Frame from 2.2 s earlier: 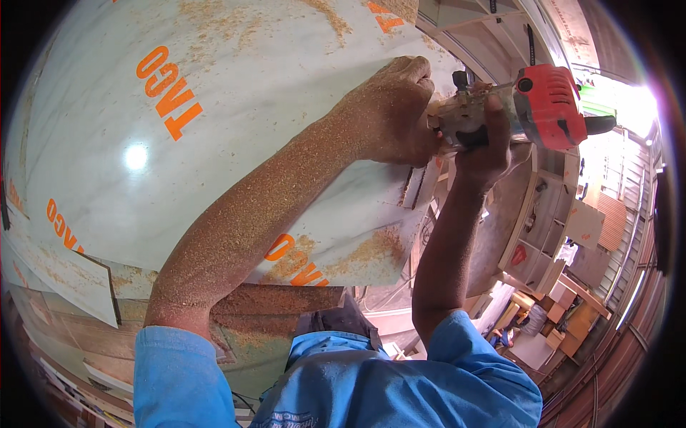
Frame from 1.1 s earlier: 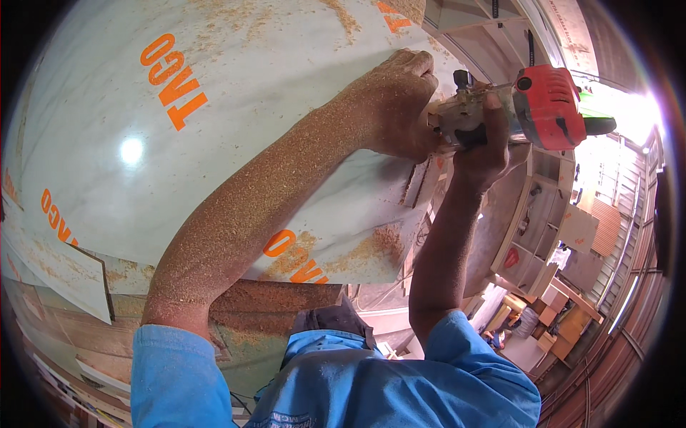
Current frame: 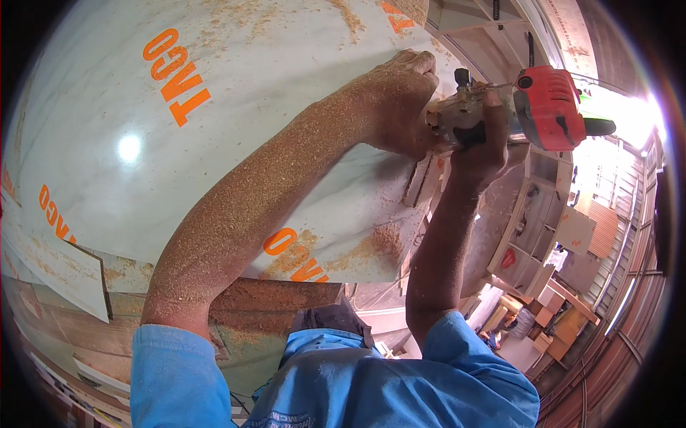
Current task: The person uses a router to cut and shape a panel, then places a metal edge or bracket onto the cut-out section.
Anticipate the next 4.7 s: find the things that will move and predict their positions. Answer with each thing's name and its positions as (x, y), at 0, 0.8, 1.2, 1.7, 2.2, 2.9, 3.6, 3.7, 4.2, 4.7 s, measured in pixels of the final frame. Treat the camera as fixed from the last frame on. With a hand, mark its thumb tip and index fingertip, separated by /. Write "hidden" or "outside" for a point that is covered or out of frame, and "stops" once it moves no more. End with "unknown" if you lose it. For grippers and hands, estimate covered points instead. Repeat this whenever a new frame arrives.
red and silver trim router with guide fence: (512, 111) (514, 120) (515, 127) (517, 129) (517, 131) (518, 134) (519, 135) (519, 136) (515, 138) (509, 134)
left hand: (443, 144)/(427, 100) (432, 136)/(424, 100) (436, 141)/(430, 100) (430, 141)/(434, 97) (433, 138)/(437, 94) (430, 143)/(439, 95) (425, 145)/(439, 93) (426, 146)/(438, 94) (429, 142)/(437, 92) (432, 150)/(428, 102)
right hand: (486, 97)/(493, 91) (491, 103)/(489, 91) (495, 113)/(495, 99) (496, 116)/(498, 102) (496, 119)/(500, 103) (496, 119)/(506, 105) (499, 121)/(505, 107) (499, 122)/(506, 107) (500, 124)/(509, 109) (486, 116)/(507, 107)

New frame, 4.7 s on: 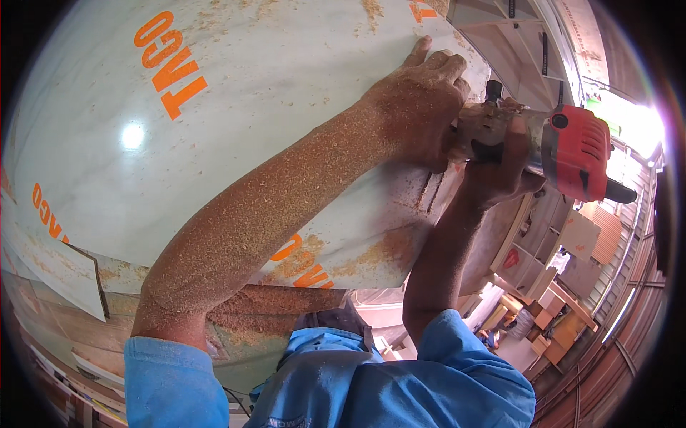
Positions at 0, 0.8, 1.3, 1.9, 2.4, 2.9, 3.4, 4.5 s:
red and silver trim router with guide fence: (535, 141) (543, 139) (544, 145) (543, 150) (539, 143) (531, 141) (539, 154) (483, 250)
left hand: (452, 151)/(449, 99) (447, 144)/(450, 94) (450, 148)/(452, 108) (456, 147)/(452, 118) (444, 141)/(448, 107) (435, 150)/(453, 103) (446, 163)/(478, 97) (478, 250)/(472, 228)
right hand: (513, 120)/(533, 111) (523, 124)/(514, 98) (520, 127)/(522, 110) (520, 132)/(536, 123) (514, 125)/(533, 112) (503, 115)/(540, 114) (516, 132)/(549, 126) (487, 248)/(480, 236)

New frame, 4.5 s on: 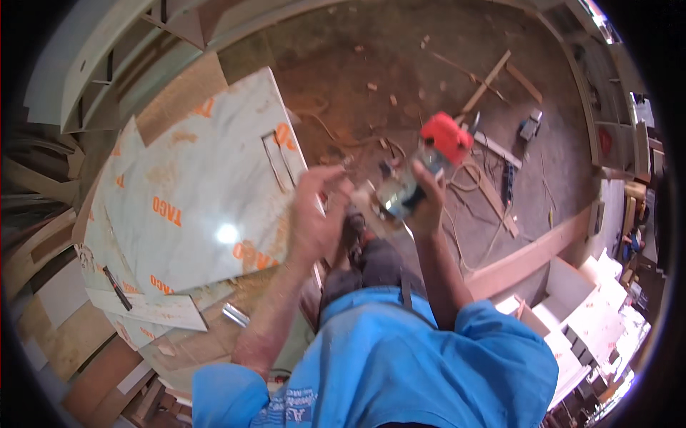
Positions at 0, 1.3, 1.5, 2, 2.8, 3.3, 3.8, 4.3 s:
red and silver trim router with guide fence: (422, 171) (411, 245) (405, 267) (368, 259) (275, 333) (272, 368) (282, 383) (296, 381)
left hand: (347, 187)/(339, 173) (428, 188)/(426, 171) (422, 221)/(418, 198) (286, 410)/(292, 396) (327, 338)/(307, 317) (318, 370)/(305, 351) (317, 383)/(300, 364) (319, 389)/(293, 371)
right hand: (420, 168)/(411, 160) (388, 262)/(388, 223) (389, 276)/(386, 241) (378, 250)/(356, 229) (277, 332)/(258, 322) (268, 383)/(252, 381) (294, 386)/(294, 404) outside/(322, 408)

